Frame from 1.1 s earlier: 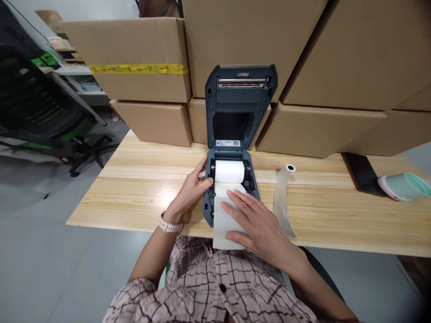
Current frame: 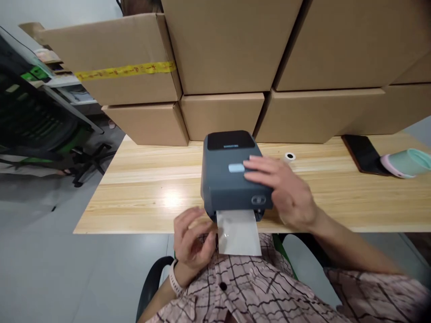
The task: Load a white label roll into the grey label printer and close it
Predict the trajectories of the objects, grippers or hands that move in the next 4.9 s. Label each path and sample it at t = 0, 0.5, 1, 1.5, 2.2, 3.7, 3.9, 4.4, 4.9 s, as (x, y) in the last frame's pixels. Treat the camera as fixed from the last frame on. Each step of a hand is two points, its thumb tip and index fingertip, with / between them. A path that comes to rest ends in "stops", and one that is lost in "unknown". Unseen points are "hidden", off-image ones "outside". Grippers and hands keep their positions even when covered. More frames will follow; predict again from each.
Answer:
grey label printer with hinged lid: (234, 172) (232, 177) (232, 178) (232, 178) (233, 179) (230, 144) stops
large wide white label roll: hidden hidden hidden hidden hidden (228, 165) (228, 165) (228, 168) (273, 142)
left hand: (210, 228)/(212, 220) (215, 193)/(196, 167) (228, 233)/(220, 256) (231, 230)/(218, 250) (220, 218)/(199, 190) (215, 177)/(208, 145) (215, 177)/(208, 146) (216, 176)/(196, 145) (214, 178)/(199, 145)
right hand: (273, 192)/(243, 176) (257, 210)/(240, 194) (258, 208)/(237, 200) (241, 219)/(231, 198) (265, 207)/(262, 180) (241, 87)/(261, 37) (227, 142)/(219, 107) (230, 179)/(204, 147) (267, 148)/(261, 116)

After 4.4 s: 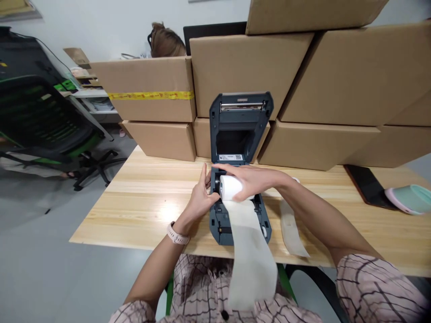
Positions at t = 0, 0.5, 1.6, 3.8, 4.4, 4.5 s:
grey label printer with hinged lid: (237, 165) (237, 165) (237, 165) hidden (240, 199) (239, 198)
large wide white label roll: (234, 188) (278, 166) (272, 170) stops
small narrow white label roll: (295, 182) hidden (240, 193) (234, 192) hidden hidden
left hand: (221, 194)/(204, 161) (219, 195)/(207, 162) (219, 195)/(210, 163) (226, 244)/(210, 207) (222, 216)/(205, 187) (223, 216)/(206, 187)
right hand: (235, 198)/(212, 164) (272, 172)/(267, 141) (237, 198)/(229, 186) unknown

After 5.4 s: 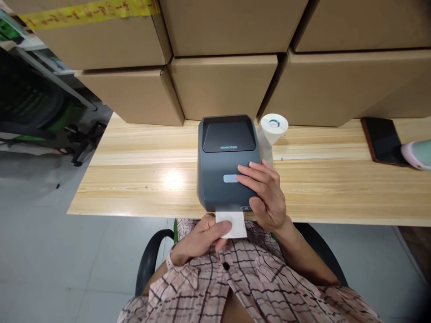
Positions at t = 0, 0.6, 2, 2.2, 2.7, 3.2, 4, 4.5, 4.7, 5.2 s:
large wide white label roll: (272, 129) (272, 129) (272, 129) (272, 129) (272, 129) (272, 129) (256, 120) (221, 152) stops
small narrow white label roll: hidden hidden (224, 158) (224, 159) (285, 148) (301, 153) (301, 157) stops
left hand: (230, 220)/(214, 252) (205, 219)/(204, 244) (215, 160)/(205, 135) (210, 162)/(206, 133) (207, 161)/(203, 131) (209, 162)/(201, 131) (207, 161)/(198, 131) (205, 163)/(195, 132) (206, 163)/(196, 132) (205, 161)/(200, 132)
right hand: (253, 199)/(236, 176) (236, 210)/(229, 180) (226, 156)/(223, 156) (222, 158)/(219, 157) (282, 157)/(261, 146) (296, 155)/(289, 134) (255, 134)/(243, 114) (217, 168)/(216, 149) (214, 168)/(215, 152) (228, 212)/(217, 185)

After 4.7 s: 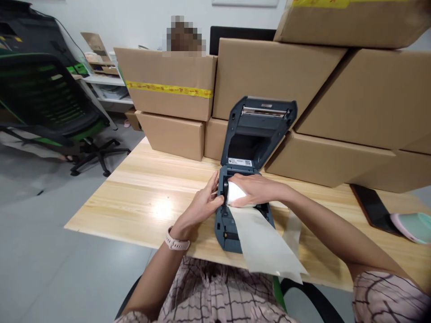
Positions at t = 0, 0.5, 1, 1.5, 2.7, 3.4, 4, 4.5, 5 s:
grey label printer with hinged lid: (246, 172) (246, 172) (246, 172) (246, 172) (250, 206) (253, 209) (253, 209) (254, 205) (274, 196)
left hand: (224, 199)/(217, 169) (224, 196)/(222, 170) (255, 242)/(265, 215) (258, 255)/(266, 222) (233, 239)/(252, 224) (247, 274)/(234, 312) (216, 242)/(211, 220) (222, 243)/(216, 209) (246, 189)/(245, 140)
right hand: (230, 205)/(230, 189) (243, 254)/(235, 222) (251, 277)/(245, 248) (295, 220)/(285, 200) (281, 248)/(260, 232) (277, 245)/(260, 233) (253, 237)/(251, 223) (295, 263)/(285, 218) (311, 217)/(306, 147)

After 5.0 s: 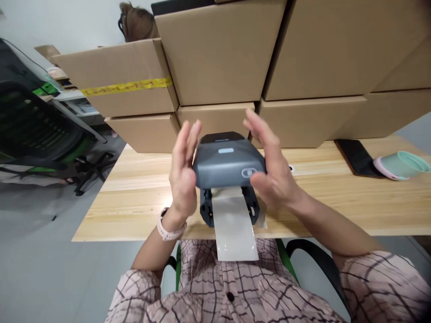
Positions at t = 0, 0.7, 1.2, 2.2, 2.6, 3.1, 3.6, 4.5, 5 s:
grey label printer with hinged lid: (228, 169) (221, 151) (224, 153) (224, 153) (224, 153) (224, 153) (224, 153) (224, 153) (226, 169)
large wide white label roll: hidden (223, 173) (221, 174) (258, 151) stops
small narrow white label roll: (290, 169) (290, 169) (290, 169) (290, 169) (297, 169) (221, 182) (219, 181) (223, 181) (223, 181)
left hand: (191, 168)/(190, 123) (214, 180)/(203, 149) (205, 182)/(204, 158) (205, 182)/(199, 154) (205, 182)/(200, 154) (205, 182)/(200, 155) (208, 181)/(202, 154) (215, 175)/(202, 153) (176, 154)/(180, 147)
right hand: (250, 179)/(244, 116) (221, 95)/(216, 85) (223, 182)/(199, 156) (272, 159)/(272, 131) (302, 178)/(286, 175) (218, 188)/(213, 179) (231, 216)/(225, 208) (263, 154)/(249, 140) unknown

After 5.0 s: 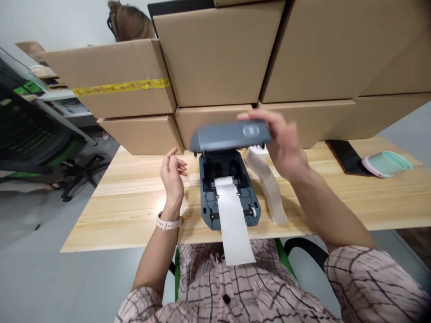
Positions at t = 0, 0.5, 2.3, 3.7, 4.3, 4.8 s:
grey label printer with hinged lid: (226, 170) (229, 186) (230, 177) (224, 155) stops
small narrow white label roll: (224, 182) hidden hidden (223, 183) (290, 166) (272, 163)
left hand: (176, 156)/(179, 149) (217, 222)/(227, 199) (192, 204)/(190, 183) (209, 185)/(203, 156) (211, 183)/(202, 157) (212, 182)/(201, 159)

